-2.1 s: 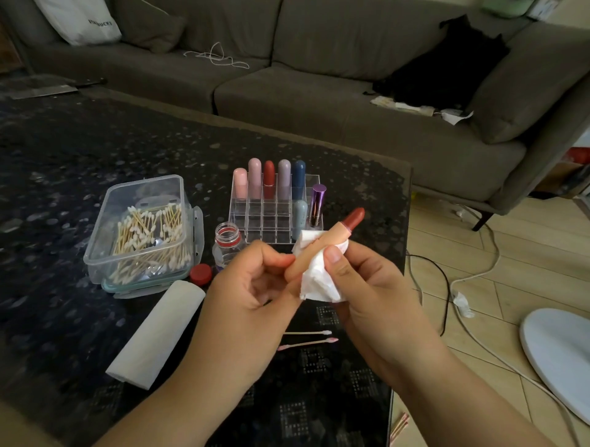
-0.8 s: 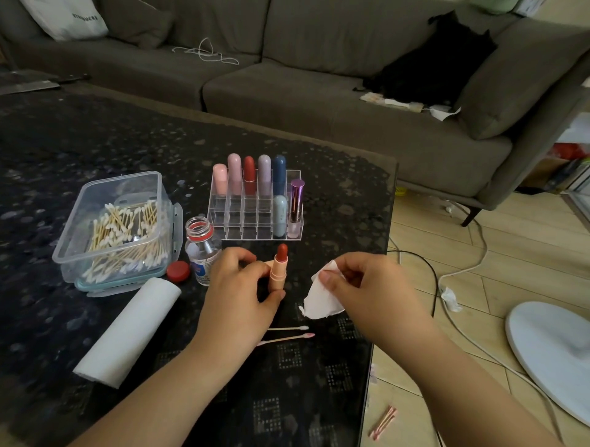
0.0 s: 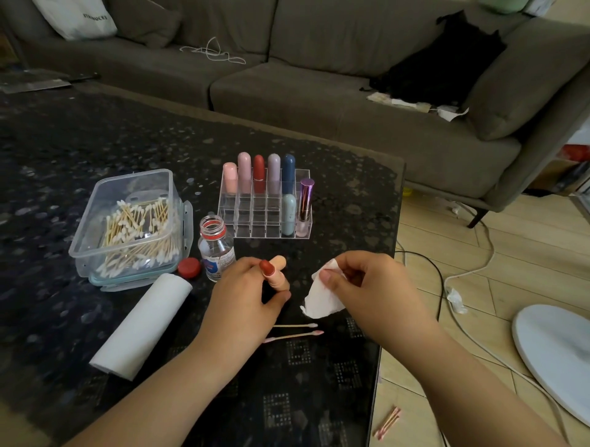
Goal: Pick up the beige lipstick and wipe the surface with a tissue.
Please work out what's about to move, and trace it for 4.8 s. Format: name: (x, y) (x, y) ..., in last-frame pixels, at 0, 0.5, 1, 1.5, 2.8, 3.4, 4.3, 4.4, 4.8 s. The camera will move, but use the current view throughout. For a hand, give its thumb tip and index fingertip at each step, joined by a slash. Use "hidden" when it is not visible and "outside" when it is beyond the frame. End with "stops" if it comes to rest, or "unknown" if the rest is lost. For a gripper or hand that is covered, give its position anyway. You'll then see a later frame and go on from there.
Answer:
beige lipstick with red tip: (275, 277) (291, 269) (290, 269) (290, 270) (279, 271) stops
beige lipstick cap: (277, 263) (277, 263) (277, 263) (277, 263) (256, 310) (259, 319) (265, 299) (262, 304) (263, 315)
crumpled white tissue: (323, 294) (319, 294) (323, 294) (321, 292) (288, 313) (290, 320) (296, 301) (289, 303) (294, 331)
left hand: (287, 284)/(281, 270) (298, 279)/(288, 266) (300, 287)/(288, 269) (295, 288)/(287, 267) (275, 326)/(282, 293) (282, 336)/(289, 312) (285, 300)/(285, 277) (258, 284)/(290, 302) (283, 334)/(285, 311)
right hand: (320, 267)/(320, 269) (317, 267)/(314, 269) (318, 267)/(318, 271) (318, 265)/(317, 269) (286, 294)/(280, 296) (276, 315)/(279, 309) (287, 298)/(275, 290) (282, 301)/(269, 294) (281, 322)/(276, 311)

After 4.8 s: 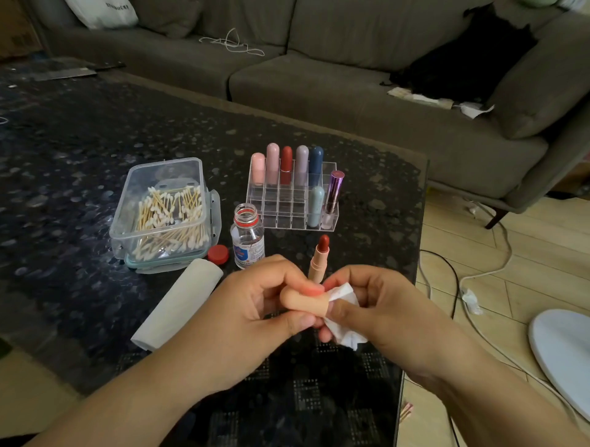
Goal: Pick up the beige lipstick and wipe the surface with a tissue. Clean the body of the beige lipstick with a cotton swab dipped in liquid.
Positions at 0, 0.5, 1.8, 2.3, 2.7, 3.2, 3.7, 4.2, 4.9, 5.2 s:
beige lipstick with red tip: (319, 260) (319, 260) (319, 260) (319, 260) (319, 260) (319, 260) (324, 255) (345, 235) (322, 237) (331, 240)
beige lipstick cap: (304, 300) (308, 288) (267, 280) (265, 288) (266, 289) hidden hidden hidden hidden hidden
crumpled white tissue: (345, 315) (350, 300) (342, 307) (362, 286) stops
pink-stained cotton swab: (320, 315) (320, 315) (320, 315) (320, 315) (307, 315) (339, 289) (374, 262) (388, 237) (367, 228) (373, 228)
left hand: (325, 320)/(327, 298) (312, 302)/(322, 282) (276, 284)/(269, 275) (275, 273)/(274, 255) (277, 275)/(277, 261) (303, 271)/(300, 238) (329, 263)/(322, 255) (348, 261)/(349, 247) (329, 267)/(335, 244) (332, 269)/(338, 247)
right hand: (319, 309)/(313, 299) (324, 297)/(318, 282) (333, 290)/(331, 288) (358, 260)/(354, 241) (313, 293)/(308, 297) (337, 284)/(331, 284) (381, 270)/(364, 267) (391, 237)/(379, 243) (367, 226)/(362, 231) (368, 226)/(364, 237)

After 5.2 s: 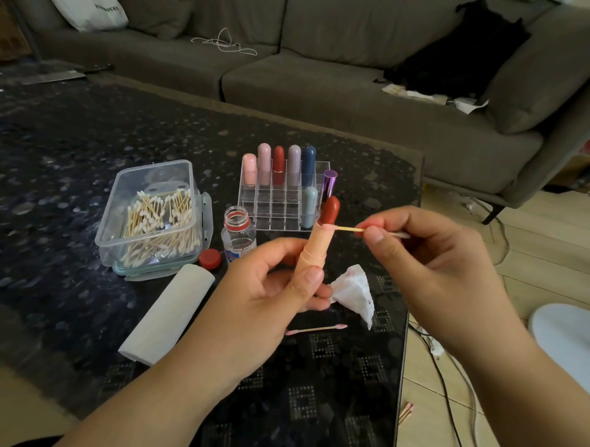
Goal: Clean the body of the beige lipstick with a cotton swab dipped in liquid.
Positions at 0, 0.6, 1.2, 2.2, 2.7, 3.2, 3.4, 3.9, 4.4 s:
beige lipstick with red tip: (318, 245) (320, 245) (322, 246) (320, 248) (324, 247) (329, 249) (331, 248) (330, 249) (324, 247)
pink-stained cotton swab: (365, 230) (365, 230) (374, 228) (373, 230) (373, 228) (381, 228) stops
left hand: (323, 274)/(330, 250) (326, 277)/(331, 251) (325, 275)/(340, 254) (329, 266)/(353, 254) (338, 283)/(333, 272) (338, 288)/(333, 278) (335, 285)/(335, 278) (325, 264)/(356, 266) (318, 256)/(357, 271)
right hand: (359, 228)/(356, 240) (361, 228)/(354, 238) (368, 229)/(361, 235) (368, 235)/(361, 239) (378, 235)/(363, 242) (389, 233)/(371, 238) (385, 233)/(367, 238) (390, 228)/(371, 234) (390, 228)/(371, 234)

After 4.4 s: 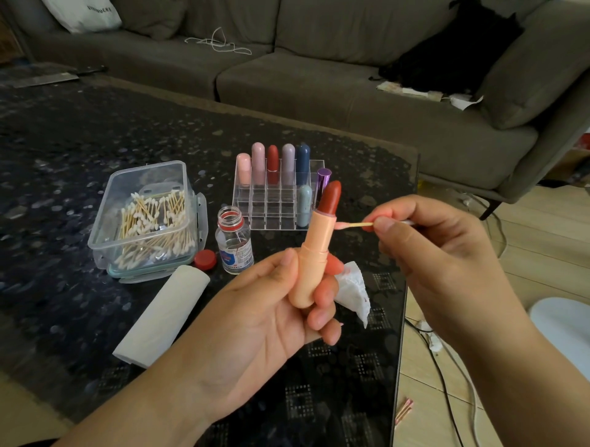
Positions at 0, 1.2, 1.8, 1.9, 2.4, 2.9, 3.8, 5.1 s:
beige lipstick with red tip: (315, 245) (310, 244) (301, 240) (306, 241) (316, 243) (318, 245) (320, 246) (319, 241)
pink-stained cotton swab: (372, 224) (359, 227) (353, 237) (352, 231) (357, 240) (363, 225) (365, 226) (359, 237)
left hand: (309, 255)/(349, 269) (309, 262)/(321, 269) (316, 269)/(317, 253) (312, 275)/(323, 257) (320, 265)/(335, 260) (316, 269)/(338, 256) (308, 270)/(347, 261) (332, 282)/(336, 256)
right hand: (380, 225)/(362, 232) (347, 232)/(341, 242) (346, 243)/(339, 253) (345, 237)/(336, 245) (353, 240)/(341, 246) (350, 224)/(348, 240) (363, 229)/(353, 236) (361, 238)/(341, 249)

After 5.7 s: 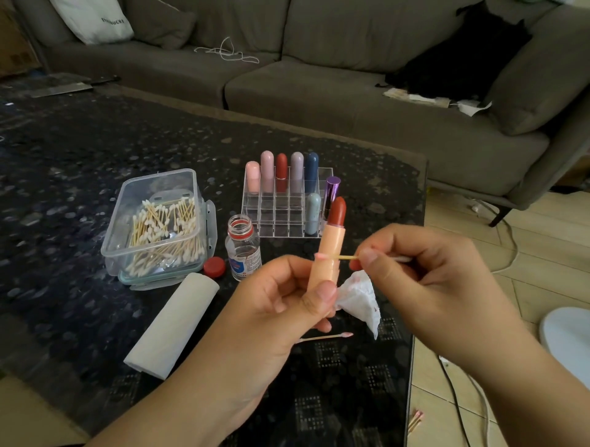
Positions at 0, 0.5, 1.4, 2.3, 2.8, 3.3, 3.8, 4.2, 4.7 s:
beige lipstick with red tip: (328, 254) (322, 256) (327, 252) (315, 257) (309, 255) (314, 253) (317, 243) (318, 245) (323, 249)
pink-stained cotton swab: (362, 258) (358, 255) (363, 258) (362, 241) (346, 261) (357, 254) (357, 247) (353, 252) (356, 252)
left hand: (345, 295)/(345, 282) (316, 268)/(328, 281) (356, 292)/(342, 255) (334, 288)/(322, 275) (331, 282)/(308, 260) (333, 280)/(312, 257) (314, 269)/(346, 262) (325, 268)/(355, 282) (328, 277)/(349, 278)
right hand: (358, 255)/(352, 279) (353, 256)/(344, 276) (357, 257)/(351, 279) (361, 244)/(345, 260) (343, 259)/(333, 276) (352, 255)/(341, 271) (357, 245)/(349, 264) (355, 252)/(349, 264) (354, 244)/(352, 265)

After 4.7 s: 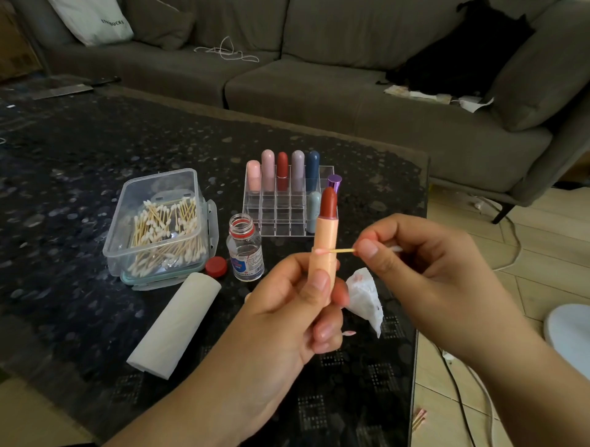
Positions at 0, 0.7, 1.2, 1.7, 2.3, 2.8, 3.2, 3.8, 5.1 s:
beige lipstick with red tip: (324, 247) (321, 245) (324, 248) (314, 244) (312, 242) (322, 245) (321, 243) (321, 245) (312, 243)
left hand: (330, 276)/(351, 276) (329, 273)/(348, 271) (326, 271)/(360, 274) (315, 266)/(351, 266) (321, 271)/(328, 269) (311, 251)/(356, 270) (311, 262)/(352, 269) (319, 270)/(345, 274) (310, 260)/(345, 268)
right hand: (356, 242)/(355, 263) (368, 241)/(358, 264) (353, 243)/(353, 256) (356, 245)/(353, 251) (365, 245)/(361, 257) (363, 245)/(358, 249) (361, 248)/(358, 259) (354, 252)/(354, 266) (361, 258)/(351, 258)

